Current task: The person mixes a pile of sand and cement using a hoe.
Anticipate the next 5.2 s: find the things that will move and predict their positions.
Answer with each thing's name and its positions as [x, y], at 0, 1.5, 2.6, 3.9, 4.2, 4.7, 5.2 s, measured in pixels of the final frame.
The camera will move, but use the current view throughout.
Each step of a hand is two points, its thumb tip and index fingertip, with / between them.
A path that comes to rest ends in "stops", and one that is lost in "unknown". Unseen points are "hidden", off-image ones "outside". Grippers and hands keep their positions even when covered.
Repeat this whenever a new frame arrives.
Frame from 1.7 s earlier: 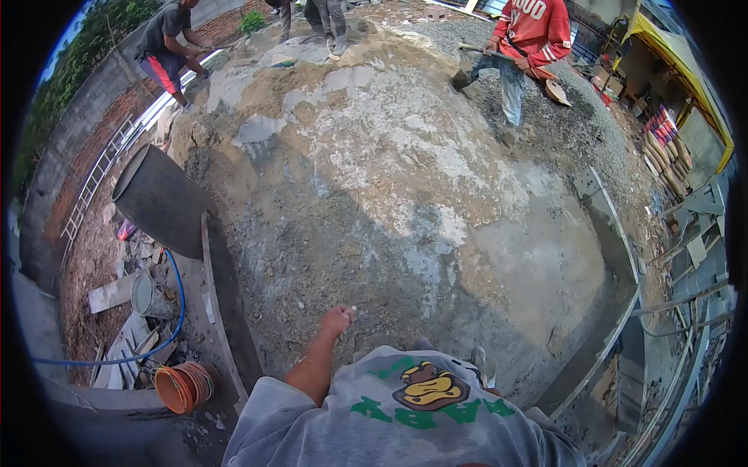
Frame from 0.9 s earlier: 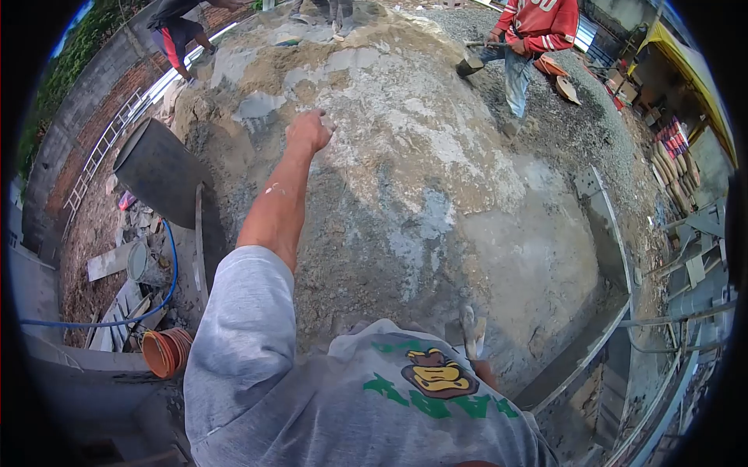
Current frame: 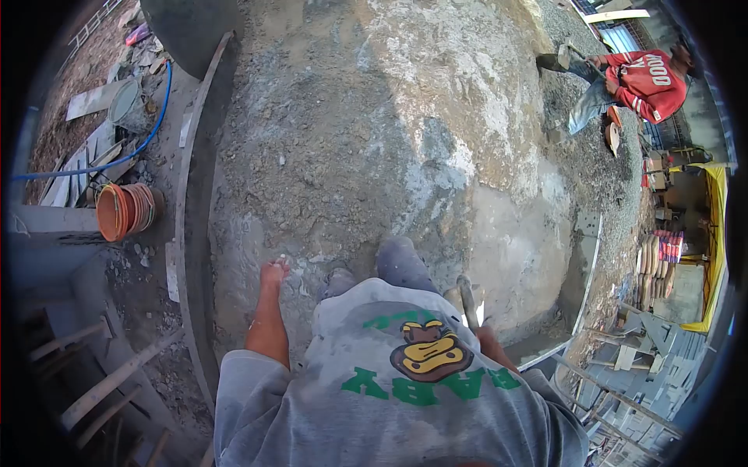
wooden-handled hoe: [469, 304] [414, 182] [421, 101] [437, 92] [424, 149] [361, 283] [416, 92]
left hand: [283, 256]/[285, 263] [414, 215]/[409, 219] [418, 154]/[408, 152] [442, 125]/[434, 131] [433, 194]/[421, 200] [390, 366]/[379, 371] [429, 145]/[422, 149]
right hand: [468, 333]/[468, 334] [406, 149]/[408, 151] [423, 61]/[424, 63] [429, 72]/[429, 76] [418, 138]/[417, 140] [354, 300]/[356, 301] [408, 72]/[409, 73]

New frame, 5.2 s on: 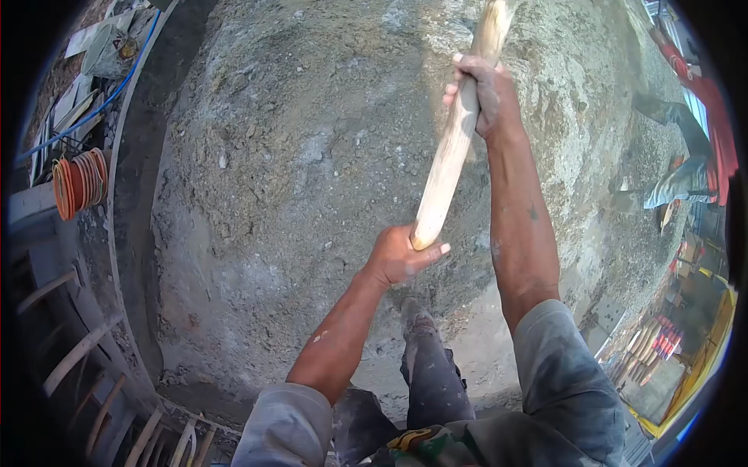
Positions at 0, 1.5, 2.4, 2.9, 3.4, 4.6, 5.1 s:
wooden-handled hoe: [464, 117] [267, 426] [497, 237] hidden hidden hidden hidden
left hand: [446, 249]/[431, 243] [296, 461]/[288, 454] [482, 314]/[479, 314] [398, 391]/[402, 379] unknown
right hand: [458, 58]/[460, 62] [257, 401]/[258, 400] [463, 263]/[467, 263] [406, 352]/[418, 344] unknown

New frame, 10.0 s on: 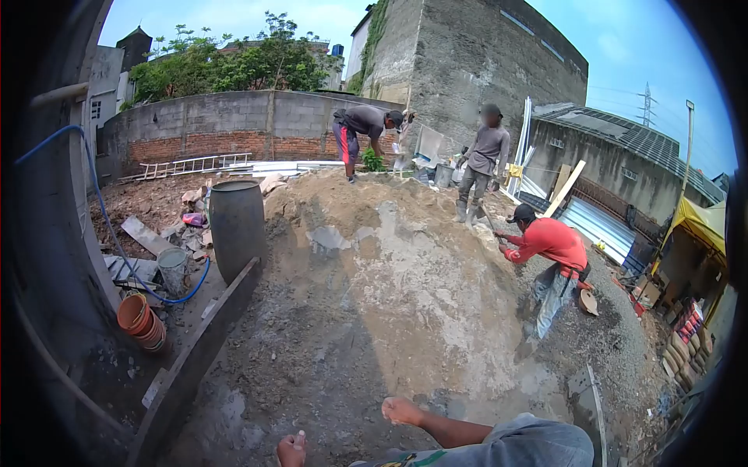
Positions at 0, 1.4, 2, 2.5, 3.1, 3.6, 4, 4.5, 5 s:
wooden-handled hoe: hidden [319, 442] [302, 454] [332, 452] [418, 424] [411, 422] [408, 411] [406, 415] [429, 371]
left hand: [301, 433]/[301, 439] [315, 437]/[308, 440] [299, 450]/[299, 452] [328, 463]/[325, 466] [405, 436]/[402, 441] [410, 437]/[410, 440] [411, 426]/[409, 432] [409, 431]/[409, 437] [429, 385]/[427, 389]
right hand: [383, 413]/[385, 413] [458, 443]/[457, 445] [468, 455]/[470, 457] [459, 440]/[461, 443] [522, 421]/[522, 423] [538, 402]/[539, 406] [493, 351]/[492, 354] [502, 360]/[504, 361] [484, 319]/[485, 321]

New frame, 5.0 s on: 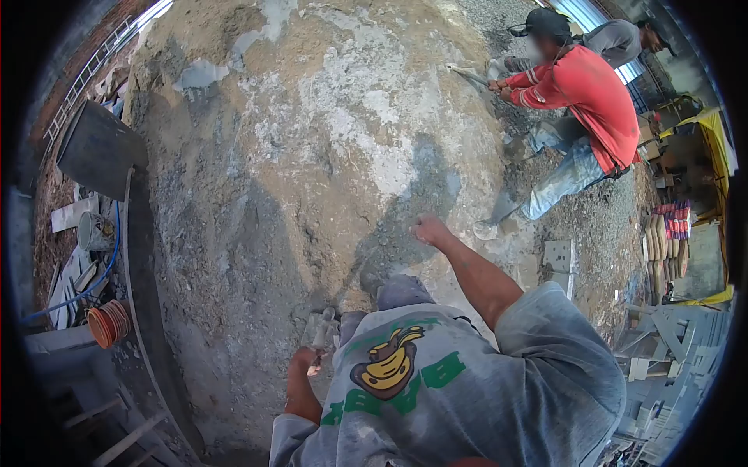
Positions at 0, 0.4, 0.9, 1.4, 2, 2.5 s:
wooden-handled hoe: [320, 336] [324, 314] [363, 170] [367, 187] [397, 120] [403, 170]
left hand: [325, 352]/[323, 360] [329, 356]/[327, 362] [383, 284]/[373, 283] [375, 235]/[368, 242] [408, 184]/[403, 190] [400, 216]/[392, 223]
right hand: [412, 229]/[417, 227] [366, 283]/[371, 290] [350, 147]/[352, 152] [362, 172]/[363, 174] [388, 101]/[390, 104] [403, 155]/[403, 158]

